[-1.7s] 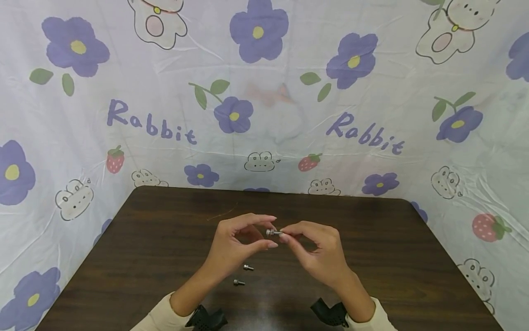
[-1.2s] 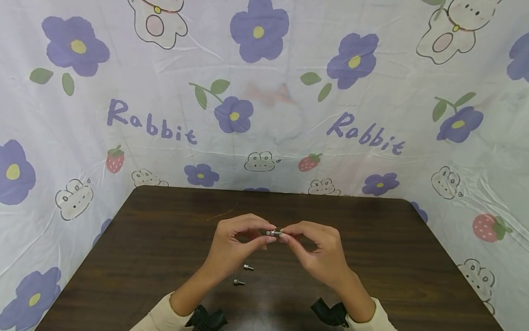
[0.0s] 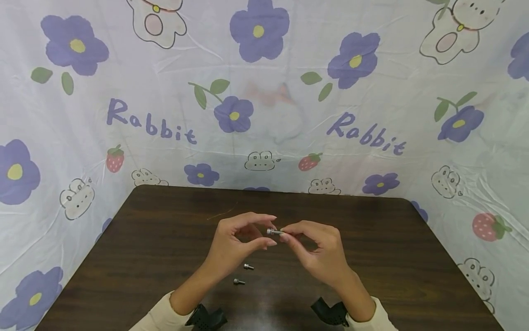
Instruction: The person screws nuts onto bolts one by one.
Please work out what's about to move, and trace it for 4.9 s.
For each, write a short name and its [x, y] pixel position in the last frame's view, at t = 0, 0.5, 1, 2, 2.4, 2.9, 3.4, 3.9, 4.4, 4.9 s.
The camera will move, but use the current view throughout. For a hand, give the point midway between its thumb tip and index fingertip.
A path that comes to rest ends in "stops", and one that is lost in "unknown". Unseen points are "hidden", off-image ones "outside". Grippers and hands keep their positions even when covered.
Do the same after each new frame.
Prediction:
silver bolt: [274, 232] [274, 232] [275, 232] [275, 232] [275, 233] [275, 231] [269, 229] [267, 237] [267, 245] [264, 254]
silver hex nut: [271, 232] [271, 232] [270, 232] [271, 232] [270, 232] [270, 230] [265, 229] [264, 237] [263, 244] [260, 253]
left hand: [277, 225] [276, 226] [272, 224] [276, 226] [271, 226] [275, 226] [269, 224] [270, 231] [269, 237] [266, 246]
right hand: [284, 230] [284, 230] [284, 230] [284, 230] [284, 230] [284, 230] [277, 227] [275, 233] [274, 240] [272, 248]

